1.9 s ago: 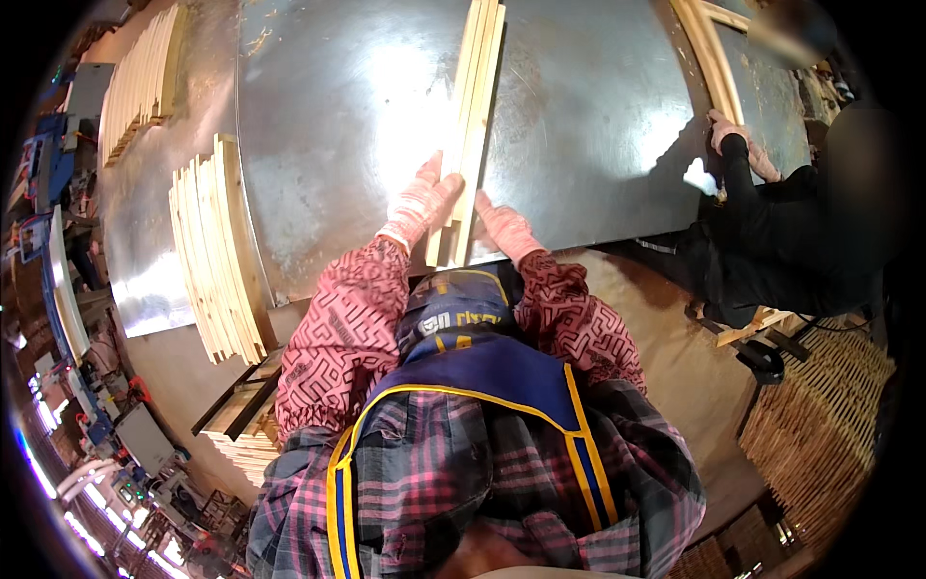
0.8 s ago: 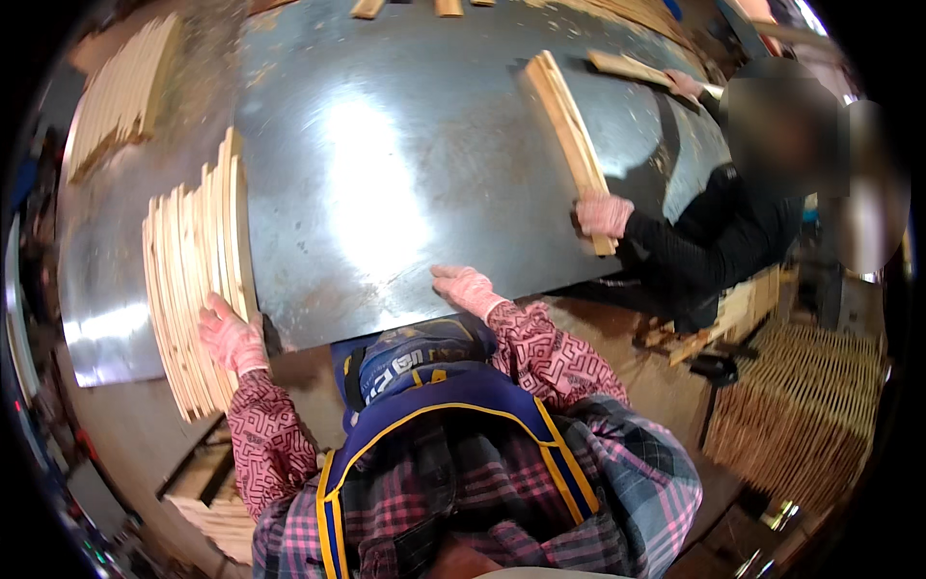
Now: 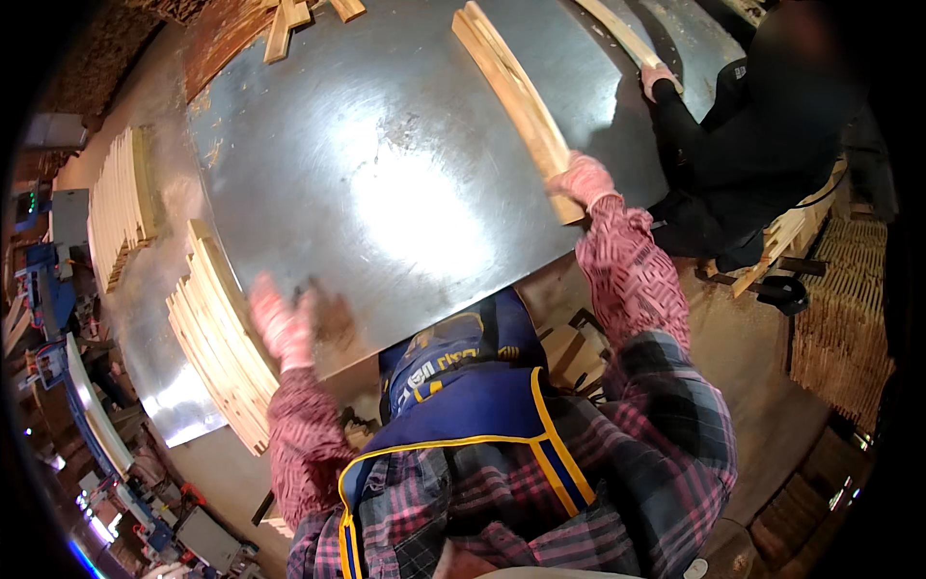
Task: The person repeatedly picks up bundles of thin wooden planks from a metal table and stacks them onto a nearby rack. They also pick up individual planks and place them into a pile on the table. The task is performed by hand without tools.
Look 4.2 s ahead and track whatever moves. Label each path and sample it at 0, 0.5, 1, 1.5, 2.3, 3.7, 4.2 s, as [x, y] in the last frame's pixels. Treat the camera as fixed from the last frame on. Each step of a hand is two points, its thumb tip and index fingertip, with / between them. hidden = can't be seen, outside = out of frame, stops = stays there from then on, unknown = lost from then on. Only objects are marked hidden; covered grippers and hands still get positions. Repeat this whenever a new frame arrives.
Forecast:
bundle of curved wooden planks: [519, 104] [408, 274] [370, 269] [284, 247] [242, 303] hidden hidden
single wooden plank: hidden hidden [222, 289] [242, 354] hidden hidden hidden
flat curved wooden planks: hidden hidden hidden [504, 104] [515, 87] [322, 147] [153, 170]
long curved wooden plank: hidden hidden hidden hidden hidden [218, 338] [236, 319]
left hand: [310, 296]/[266, 275] [428, 266]/[458, 239] [218, 280]/[207, 273] [241, 347]/[231, 349] [255, 338]/[238, 327] [239, 371]/[237, 358] [258, 361]/[239, 348]
right hand: [546, 189]/[568, 167] [496, 314]/[480, 307] [470, 270]/[432, 257] [336, 319]/[349, 310] [563, 178]/[600, 146] [413, 200]/[403, 207] [190, 173]/[194, 168]

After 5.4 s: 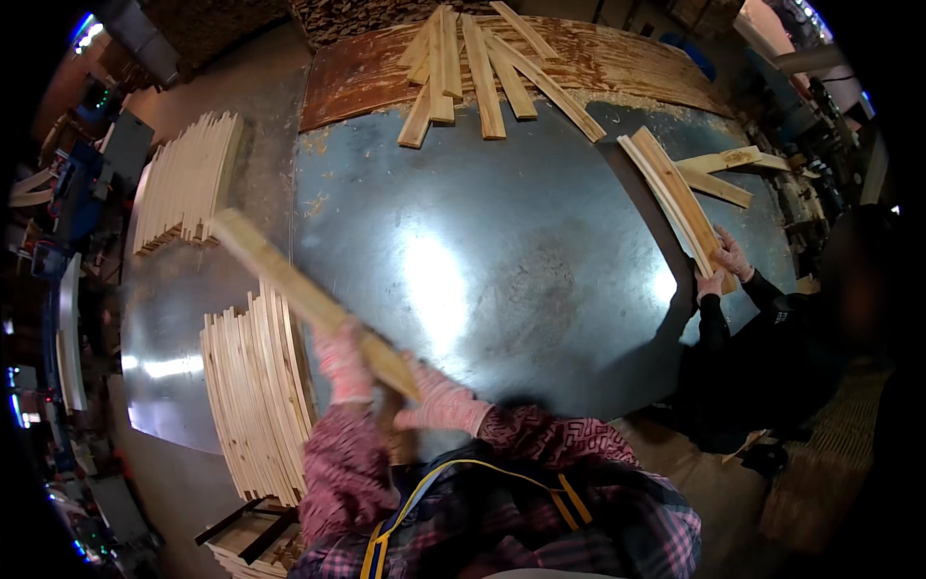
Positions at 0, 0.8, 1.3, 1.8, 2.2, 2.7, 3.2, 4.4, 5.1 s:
long curved wooden plank: [311, 301] [468, 97] [476, 96] [466, 126] [437, 227] [434, 326] [446, 337] hidden hidden
narrow wooden plank: [547, 87] [547, 87] [538, 64] hidden hidden hidden hidden hidden hidden
bundle of knotty wooden planks: hidden hidden hidden [660, 190] [660, 190] [603, 289] [466, 347] [493, 375] [231, 502]
left hand: [355, 316]/[342, 306] [455, 101]/[446, 94] [442, 108]/[430, 95] [420, 138]/[430, 108] [454, 321]/[443, 293] [454, 400]/[448, 383] [473, 398]/[459, 379] [490, 411]/[507, 397] [302, 510]/[300, 486]
right hand: [419, 399]/[419, 348] [545, 96]/[550, 87] [584, 103]/[607, 93] [509, 135]/[499, 100] [434, 292]/[453, 251] [589, 334]/[587, 327] [484, 384]/[495, 369] [518, 371]/[539, 346] [353, 405]/[371, 368]

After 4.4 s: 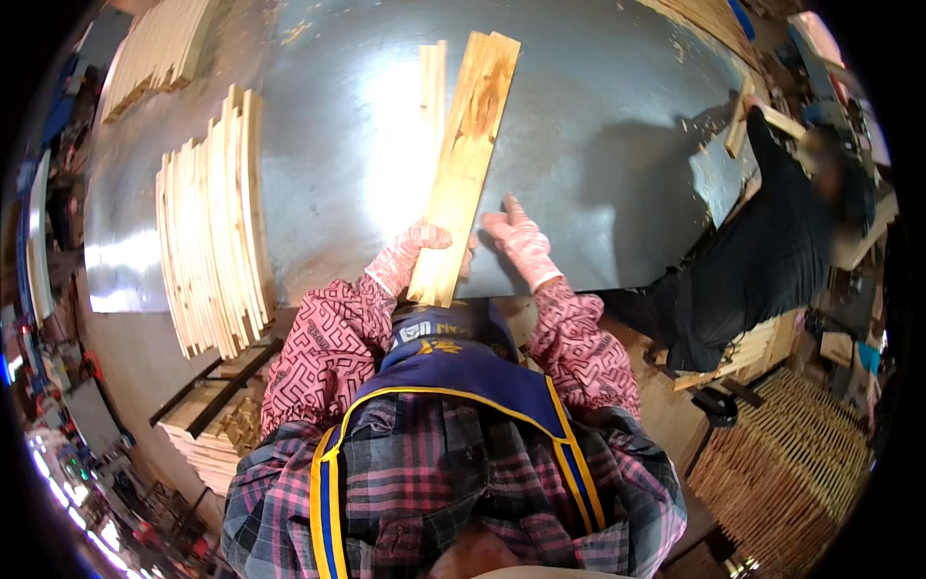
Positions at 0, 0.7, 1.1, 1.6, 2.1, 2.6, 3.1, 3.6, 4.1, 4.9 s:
bundle of knotty wooden planks: [466, 166] [141, 349] [199, 496] [231, 502] hidden hidden hidden hidden hidden hidden
small bundle of reddish planks: hidden hidden hidden hidden hidden [428, 293] [428, 293] [428, 293] [341, 235] [356, 257]
left hand: [454, 239]/[474, 233] [227, 367]/[229, 340] [274, 459]/[272, 436] [270, 464]/[272, 457] [230, 350]/[226, 346] [232, 305]/[223, 296] [222, 267]/[186, 249] [229, 297]/[194, 277] [221, 310]/[189, 293] [243, 330]/[234, 316]
right hand: [488, 218]/[513, 200] [297, 242]/[323, 203] [360, 223]/[365, 226] [393, 204]/[400, 208] [352, 350]/[357, 332] [337, 329]/[348, 316] [432, 387]/[437, 382] [404, 380]/[412, 369] [448, 286]/[507, 271] [245, 287]/[243, 291]

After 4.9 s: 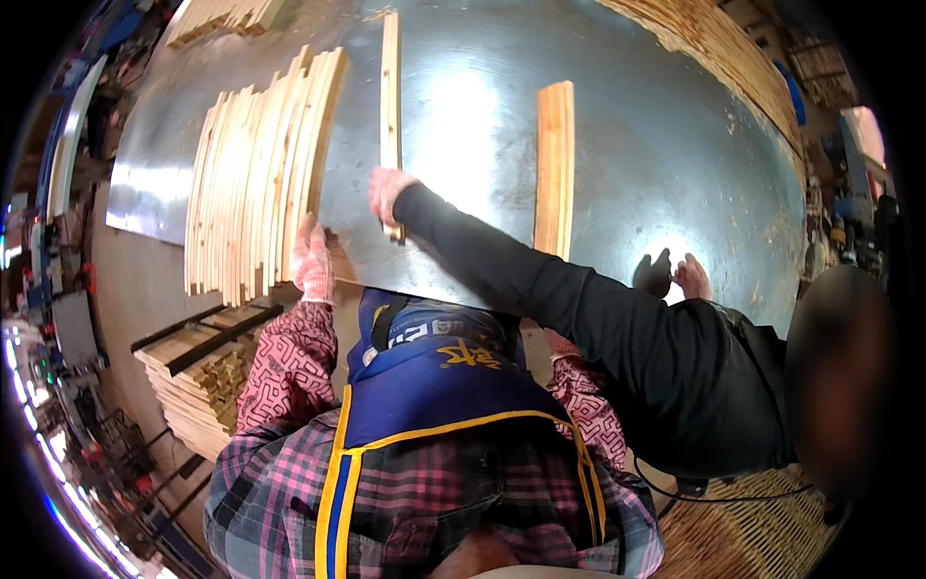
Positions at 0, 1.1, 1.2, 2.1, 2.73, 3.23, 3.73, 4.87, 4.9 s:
pale wooden plank: [391, 119] [398, 153] [402, 158] [277, 169] [271, 183] [294, 203] [332, 214] hidden hidden
small bundle of reddish planks: [554, 174] [560, 188] [564, 189] [454, 152] [435, 157] [433, 18] outside hidden hidden
left hand: [336, 228]/[327, 212] [411, 234]/[357, 210] [412, 230]/[374, 217] [272, 254]/[261, 224] [271, 278]/[259, 250] [308, 319]/[288, 301] [360, 333]/[338, 311] [227, 380]/[225, 383] [215, 381]/[206, 383]
right hand: [358, 185]/[350, 190] [544, 290]/[570, 282] [545, 289]/[571, 280] [452, 229]/[509, 187] [479, 201]/[455, 209] [441, 40]/[452, 48] [362, 10]/[362, 13] [560, 201]/[574, 194] [559, 201]/[576, 191]

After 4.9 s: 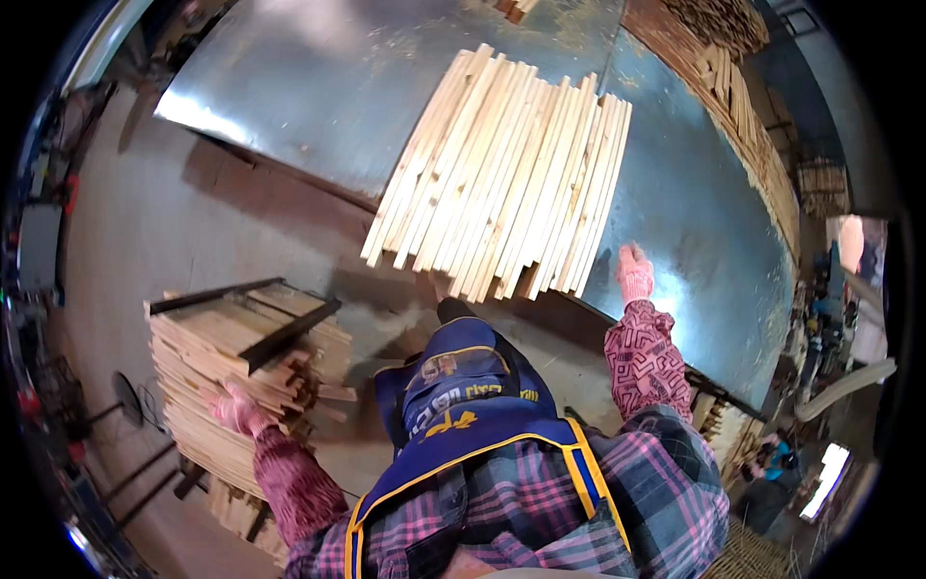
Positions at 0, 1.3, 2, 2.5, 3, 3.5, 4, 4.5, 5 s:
wide batch of curved planks: [503, 177] [328, 62] [130, 84] [136, 60] [134, 58] [83, 66] [100, 59] hidden hidden
left hand: [226, 367]/[209, 367] [290, 125]/[308, 100] [119, 153]/[135, 128] [128, 75]/[144, 58] [113, 70]/[108, 78] [101, 67]/[99, 75] [109, 58]/[117, 43] [141, 82]/[157, 62] [213, 57]/[239, 31]
right hand: [624, 249]/[633, 243] [551, 31]/[516, 25] outside outside [221, 4]/[223, 13] [159, 16]/[166, 22] [149, 37]/[168, 40] [129, 133]/[147, 123] [164, 184]/[180, 193]

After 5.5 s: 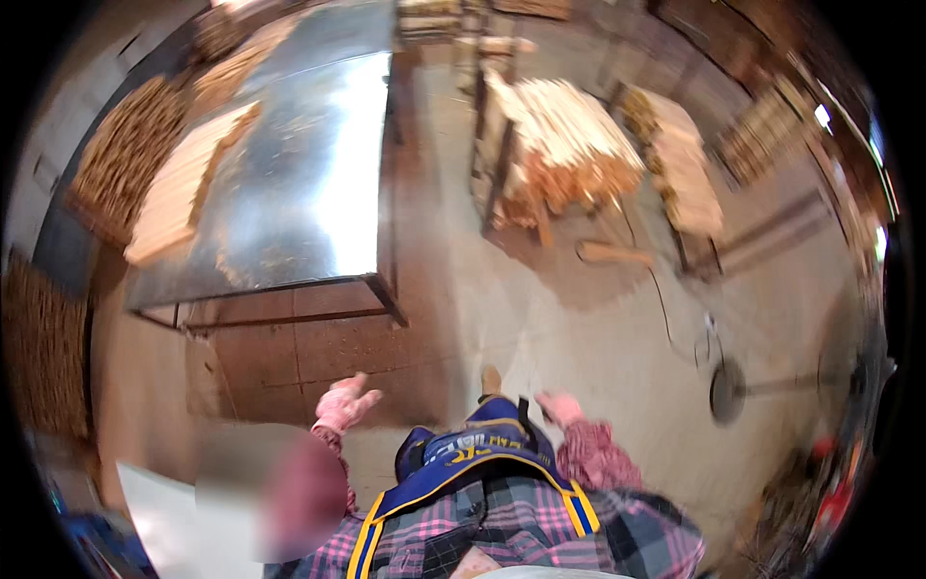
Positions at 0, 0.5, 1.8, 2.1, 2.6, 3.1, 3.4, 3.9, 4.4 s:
single curved wooden plank: hidden hidden [246, 166] [238, 169] [321, 152] [342, 251] [347, 242] [343, 267] [333, 269]
bundle of several curved planks: hidden hidden [263, 84] [263, 84] [263, 84] [263, 84] [262, 92] [292, 82] [290, 88]
left hand: [378, 397]/[360, 380] [446, 328]/[433, 325] [469, 287]/[481, 288] [423, 261]/[437, 262] [374, 145]/[352, 169] [410, 239]/[400, 240] [407, 240]/[405, 237] [400, 256]/[396, 263] [383, 267]/[385, 268]
right hand: [536, 397]/[541, 411] [573, 309]/[579, 320] [299, 176]/[289, 166] [294, 176]/[276, 172] [405, 158]/[394, 157] [318, 142]/[306, 118] [310, 128]/[293, 106] [360, 100]/[345, 131] [348, 102]/[332, 131]

